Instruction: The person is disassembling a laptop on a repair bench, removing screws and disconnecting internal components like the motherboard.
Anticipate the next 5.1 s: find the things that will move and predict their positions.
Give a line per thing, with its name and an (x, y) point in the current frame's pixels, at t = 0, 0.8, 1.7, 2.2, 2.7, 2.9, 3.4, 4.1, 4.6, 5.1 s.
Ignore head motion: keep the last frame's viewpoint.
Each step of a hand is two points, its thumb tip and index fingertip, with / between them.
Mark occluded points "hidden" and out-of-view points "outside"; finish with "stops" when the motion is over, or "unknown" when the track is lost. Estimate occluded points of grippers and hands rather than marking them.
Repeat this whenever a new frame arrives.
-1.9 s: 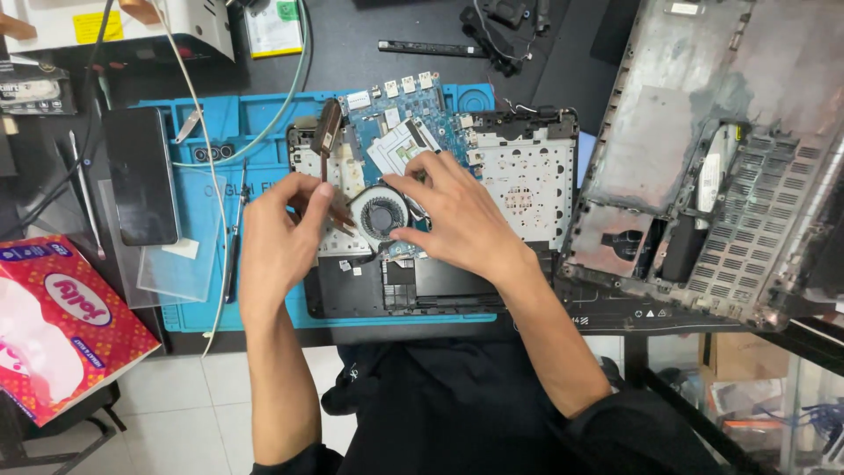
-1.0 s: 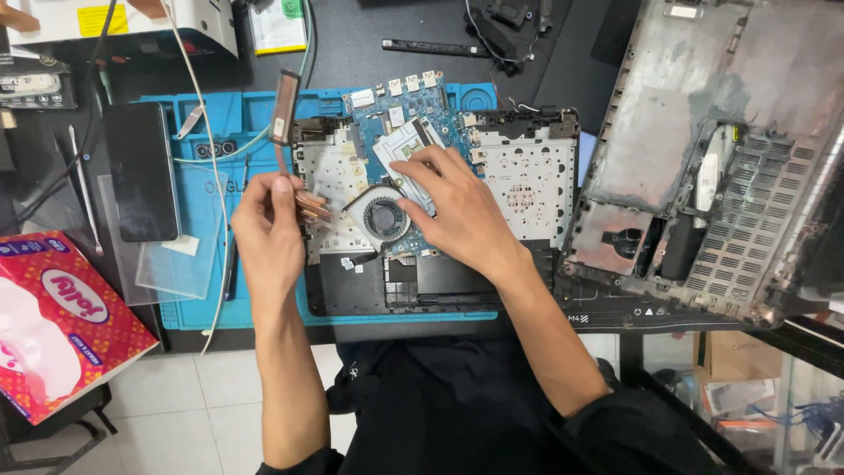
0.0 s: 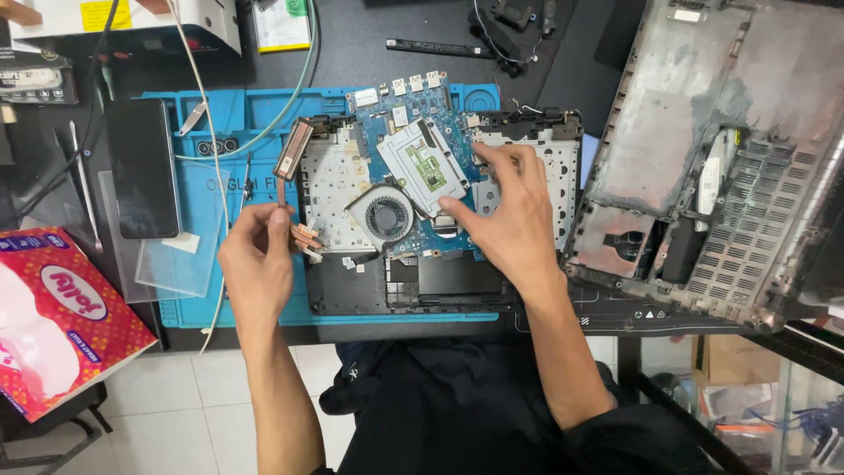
round cooling fan: (385, 216) (386, 219) (281, 207) (275, 201) stops
silver touchpad with green circuit board: (423, 165) (421, 171) (420, 180) (401, 219) (291, 196) (287, 205) (288, 229) (248, 236) (234, 255) (233, 250)
blue motherboard: (419, 145) (419, 145) (419, 145) (419, 145) (426, 167) (418, 166) (404, 168) (395, 175) (378, 184) (359, 184)
left hand: (281, 210)/(289, 212) (383, 234)/(353, 202) (261, 208)/(243, 204) (383, 214)/(368, 197) (251, 201)/(253, 194) (250, 211)/(250, 204) (247, 225)/(255, 219) (202, 241)/(210, 230) (186, 256)/(198, 244) (204, 258)/(184, 256)
right hand: (446, 202)/(477, 149) (435, 207)/(463, 172) (461, 190)/(464, 169) (451, 207)/(449, 201) (452, 213)/(497, 144) (436, 223)/(479, 145) (454, 207)/(474, 142) (466, 206)/(490, 145) (474, 211)/(499, 147) (470, 212)/(494, 151)

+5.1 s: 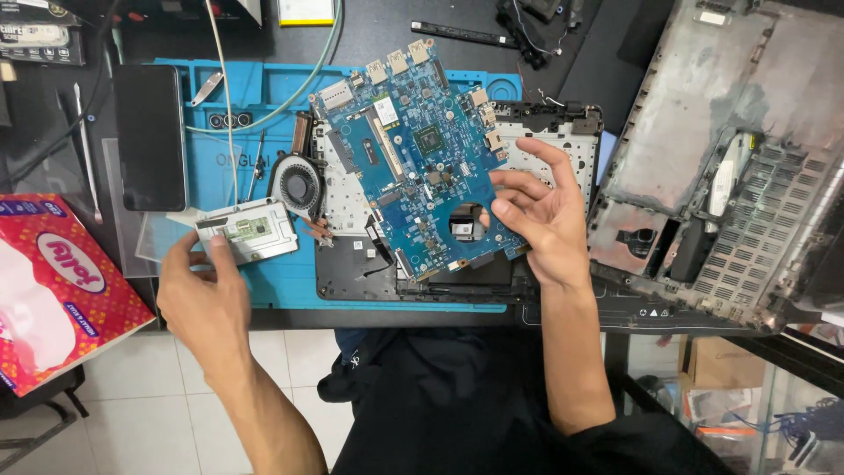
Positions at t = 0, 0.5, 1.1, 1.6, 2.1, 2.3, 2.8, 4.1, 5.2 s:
blue motherboard: (415, 165) (409, 170) (410, 175) (410, 175) (406, 174) (406, 173) (407, 174) (302, 133) (312, 127)
left hand: (218, 239)/(196, 236) (245, 228)/(233, 216) (366, 231)/(360, 216) (368, 231)/(362, 217) (360, 226)/(356, 216) (360, 225)/(354, 214) (366, 223)/(363, 215) (257, 179)/(256, 164) (269, 253)/(253, 229)
right hand: (494, 205)/(520, 145) (487, 208)/(510, 150) (482, 212)/(504, 156) (483, 212)/(502, 156) (477, 212)/(495, 164) (478, 211)/(496, 163) (480, 214)/(498, 164) (483, 201)/(478, 169) (481, 213)/(484, 187)

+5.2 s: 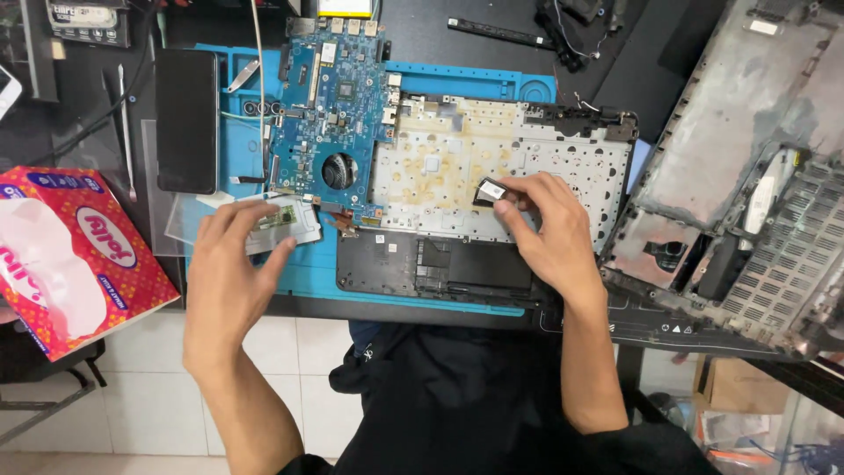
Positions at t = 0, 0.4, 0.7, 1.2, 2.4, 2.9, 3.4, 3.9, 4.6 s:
silver touchpad with green circuit board: (278, 222) (281, 219) (278, 236) (458, 245) (487, 244) (473, 234) (463, 240) (443, 346) (467, 310)
left hand: (286, 238)/(271, 212) (289, 260)/(247, 193) (278, 279)/(240, 218) (414, 289)/(406, 209) (428, 236)/(433, 217) (406, 223)/(403, 220) (374, 224)/(382, 217) (404, 323)/(411, 322) (406, 311)/(415, 309)
right hand: (499, 207)/(504, 182) (500, 216)/(499, 184) (505, 247)/(512, 222) (481, 308)/(483, 281) (476, 293)/(479, 281) (495, 285)/(496, 268) (494, 308)/(497, 280) (489, 314)/(498, 287) (489, 316)/(496, 287)

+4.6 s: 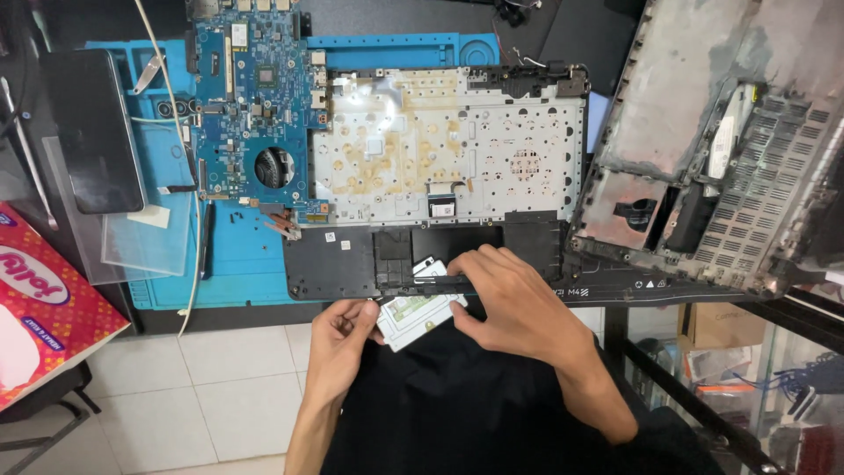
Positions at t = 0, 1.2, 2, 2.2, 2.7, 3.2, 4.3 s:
silver touchpad with green circuit board: (419, 306) (431, 255) (434, 263) (433, 264) (444, 262) (447, 258) (448, 256)
laptop bottom cover with vents: (723, 129) (723, 129) (723, 129) (723, 129) (723, 129) (741, 134) (738, 140)
left hand: (375, 307)/(385, 304) (384, 303)/(386, 301) (383, 306)/(388, 302) (381, 304)/(387, 304) (401, 300)/(410, 303) (406, 299)/(412, 302) (413, 300)/(415, 297)
right hand: (453, 306)/(456, 276) (456, 296)/(457, 263) (456, 302)/(457, 255) (469, 304)/(454, 272) (471, 306)/(455, 276) (512, 264)/(506, 243) (483, 294)/(486, 268)

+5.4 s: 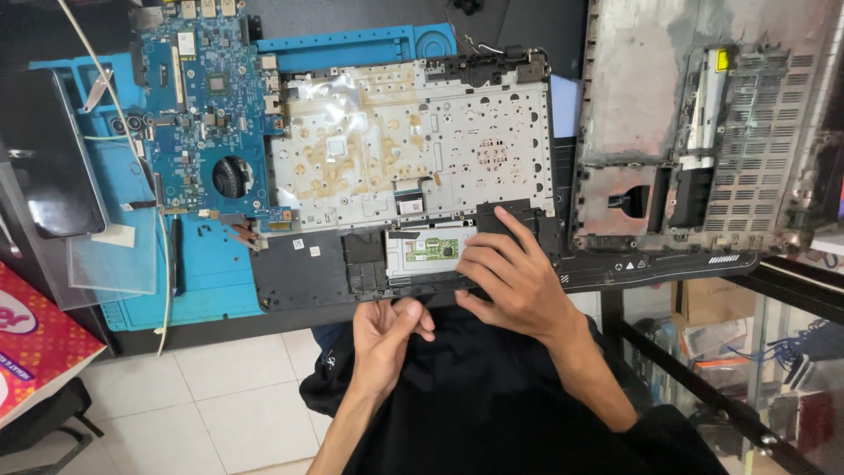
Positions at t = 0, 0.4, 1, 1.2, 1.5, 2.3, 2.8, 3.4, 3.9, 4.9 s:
silver touchpad with green circuit board: (429, 251) (428, 250) (428, 249) (427, 249) (428, 253) (434, 247) (432, 245) (430, 235) (426, 257) (399, 229)
black laptop chassis with metal keyboard plate: (401, 183) (400, 185) (400, 183) (399, 183) (399, 185) (405, 183) (402, 186) (399, 197) (398, 204) (372, 189)
left hand: (417, 304)/(423, 289) (420, 307)/(428, 282) (413, 302)/(426, 293) (403, 291)/(419, 314) (409, 301)/(423, 307) (414, 312)/(412, 301) (414, 307)/(412, 302) (408, 308)/(413, 281) (402, 334)/(398, 341) (338, 258)/(332, 249)
right hand: (459, 289)/(463, 268) (459, 292)/(463, 268) (456, 291)/(455, 258) (462, 285)/(455, 255) (473, 273)/(463, 259) (482, 268)/(470, 257) (481, 265)/(466, 255) (480, 255)/(472, 247) (486, 265)/(470, 255) (470, 238)/(453, 217)

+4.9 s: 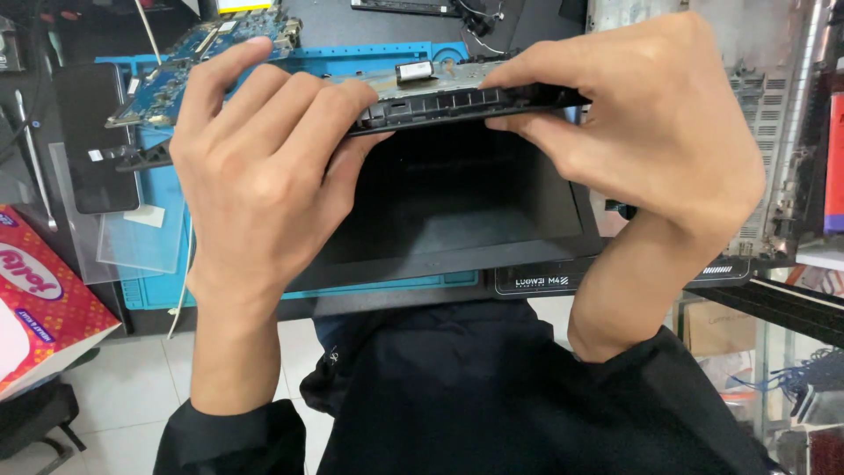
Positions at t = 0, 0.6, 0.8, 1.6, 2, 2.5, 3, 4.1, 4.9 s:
silver touchpad with green circuit board: (429, 95) (444, 104) (446, 114) (450, 116) (453, 117) (462, 118) (459, 131) (467, 115) (464, 111)
black laptop chassis with metal keyboard plate: (396, 90) (405, 86) (404, 90) (409, 85) (411, 93) (414, 93) (413, 92) (410, 86) (406, 85)
left hand: (356, 141)/(352, 107) (361, 120)/(373, 121) (364, 132)/(382, 121) (418, 132)/(407, 113) (394, 158)/(410, 174) (397, 151)/(421, 133) (391, 165)/(415, 156) (396, 159)/(402, 128) (415, 154)/(410, 142)
right hand: (508, 117)/(490, 80) (522, 123)/(503, 84) (528, 127)/(513, 110) (531, 149)/(524, 108) (536, 140)/(526, 105) (530, 133)/(523, 101) (581, 145)/(538, 91) (554, 136)/(526, 82) (523, 149)/(518, 85)

